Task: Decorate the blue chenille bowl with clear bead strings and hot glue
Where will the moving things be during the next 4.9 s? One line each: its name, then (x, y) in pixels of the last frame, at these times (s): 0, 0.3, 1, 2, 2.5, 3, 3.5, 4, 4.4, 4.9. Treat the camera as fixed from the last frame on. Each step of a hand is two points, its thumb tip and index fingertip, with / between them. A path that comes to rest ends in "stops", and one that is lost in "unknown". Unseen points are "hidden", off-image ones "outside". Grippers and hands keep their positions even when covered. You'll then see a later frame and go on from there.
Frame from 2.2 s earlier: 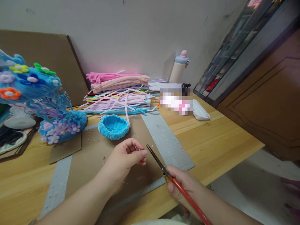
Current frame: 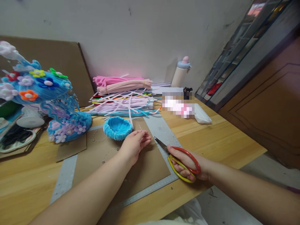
red and yellow handled scissors: (171, 152) (170, 152) (172, 155) (177, 139) (181, 140) (181, 148) (179, 167) (178, 167) (176, 168) (179, 158)
clear bead string: (145, 133) (145, 133) (150, 144) (159, 152) (161, 152) (154, 151) (156, 150) (156, 151) (156, 149) (134, 137)
left hand: (147, 131)/(146, 133) (146, 131)/(146, 133) (156, 145)/(151, 138) (158, 151)/(156, 154) (160, 148)/(161, 155) (157, 148)/(156, 150) (159, 144)/(158, 147) (161, 149)/(158, 150) (160, 148)/(158, 149) (129, 145)/(124, 149)
right hand: (167, 145)/(173, 163) (168, 145)/(174, 163) (170, 150)/(173, 169) (163, 145)/(167, 144) (162, 144)/(171, 141) (178, 148)/(176, 156) (173, 176)/(180, 181) (171, 178)/(179, 180) (169, 173)/(176, 180) (177, 151)/(180, 170)

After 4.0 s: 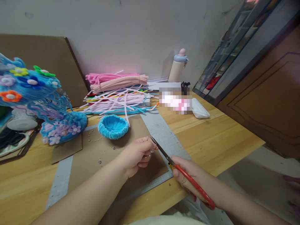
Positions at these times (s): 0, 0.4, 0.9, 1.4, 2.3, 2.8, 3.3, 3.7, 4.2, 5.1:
red and yellow handled scissors: (174, 165) (173, 165) (176, 155) (173, 156) (173, 156) (172, 164) (171, 164) (170, 165) (169, 164) (170, 156)
clear bead string: (153, 149) (153, 147) (127, 137) (77, 155) (76, 167) stops
clear bead string: hidden hidden hidden (120, 151) (118, 151) (144, 145) (152, 144) (153, 145) (151, 139) (156, 138)
left hand: (157, 147)/(154, 148) (156, 146)/(154, 147) (120, 146)/(116, 150) (78, 149)/(77, 150) (115, 151)/(115, 153) (135, 146)/(132, 146) (148, 147)/(147, 146) (151, 150)/(151, 150) (147, 143)/(150, 141) (152, 139)/(155, 143)
right hand: (168, 176)/(176, 178) (166, 171)/(174, 177) (174, 148)/(177, 167) (173, 150)/(176, 168) (173, 152)/(175, 168) (170, 180)/(174, 175) unknown

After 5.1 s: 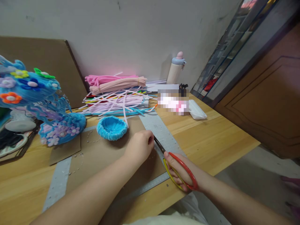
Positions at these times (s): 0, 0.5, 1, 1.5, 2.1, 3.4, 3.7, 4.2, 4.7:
red and yellow handled scissors: (167, 156) (168, 154) (166, 155) (144, 160) (139, 161) (139, 161) (139, 161) (148, 154) (174, 141)
blue chenille bowl: (112, 128) (112, 128) (112, 128) (112, 128) (112, 128) (112, 128) (112, 128) (110, 149) (115, 156)
clear bead string: (154, 139) (146, 142) (69, 160) (54, 178) (44, 184) (115, 187) (171, 147) hidden hidden
long clear bead string: (99, 206) (99, 206) (99, 206) (99, 206) (89, 187) (113, 188) (113, 188) (113, 188) (100, 185)
left hand: (150, 140)/(153, 144) (140, 138)/(142, 140) (62, 168)/(59, 166) (15, 191)/(15, 187) (27, 189)/(31, 185) (98, 205)/(96, 212) (95, 154)/(98, 141) (103, 168)/(106, 172) (112, 176)/(118, 174)
right hand: (162, 150)/(169, 167) (167, 146)/(171, 164) (163, 156)/(168, 166) (144, 164)/(142, 161) (109, 178)/(109, 182) (137, 146)/(141, 141) (174, 115)/(171, 121) (158, 159)/(158, 157) (179, 147)/(183, 146)

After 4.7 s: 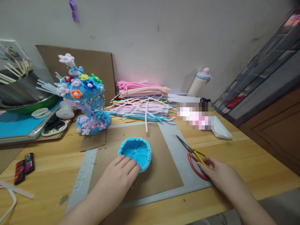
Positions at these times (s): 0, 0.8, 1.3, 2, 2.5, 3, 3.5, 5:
blue chenille bowl: (135, 154) (139, 157) (140, 170) (136, 178) (139, 176) (138, 180) (139, 183) (137, 178)
long clear bead string: (123, 177) (109, 168) stops
left hand: (134, 173)/(139, 172) (100, 172)/(101, 169) (129, 168)/(130, 153) (134, 187)/(132, 157) (141, 203)/(127, 154) (141, 202)/(135, 158) (140, 199)/(138, 161) (141, 200)/(139, 162)
right hand: (199, 161)/(203, 162) (156, 137)/(151, 136) (136, 195)/(137, 150) (134, 199)/(135, 158) (138, 212)/(146, 154) (138, 216)/(139, 157) (136, 217)/(137, 159) (130, 210)/(131, 184)

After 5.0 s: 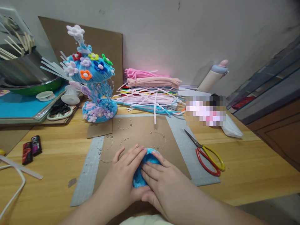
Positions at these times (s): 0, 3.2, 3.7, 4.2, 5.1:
blue chenille bowl: (146, 167) (148, 169) (148, 169) (148, 169) (145, 178)
right hand: (141, 198)/(139, 172) (174, 208)/(172, 210) (175, 194)/(171, 199) (177, 194)/(173, 200) (162, 178)/(163, 150)

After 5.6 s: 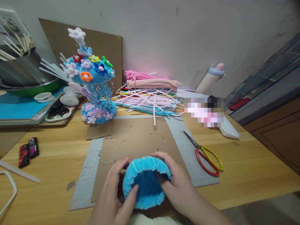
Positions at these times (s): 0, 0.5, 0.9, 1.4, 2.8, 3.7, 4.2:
blue chenille bowl: (146, 182) (130, 196) (141, 171) (137, 170) (134, 176) (140, 178) (139, 177)
left hand: (131, 183)/(128, 160) (107, 198)/(116, 178) (120, 161)/(137, 154) (133, 190)/(139, 157) (122, 174)/(135, 159) (132, 182)/(141, 162) (134, 189)/(143, 164)
right hand: (162, 177)/(151, 157) (157, 163)/(144, 145) (158, 167)/(151, 141) unknown

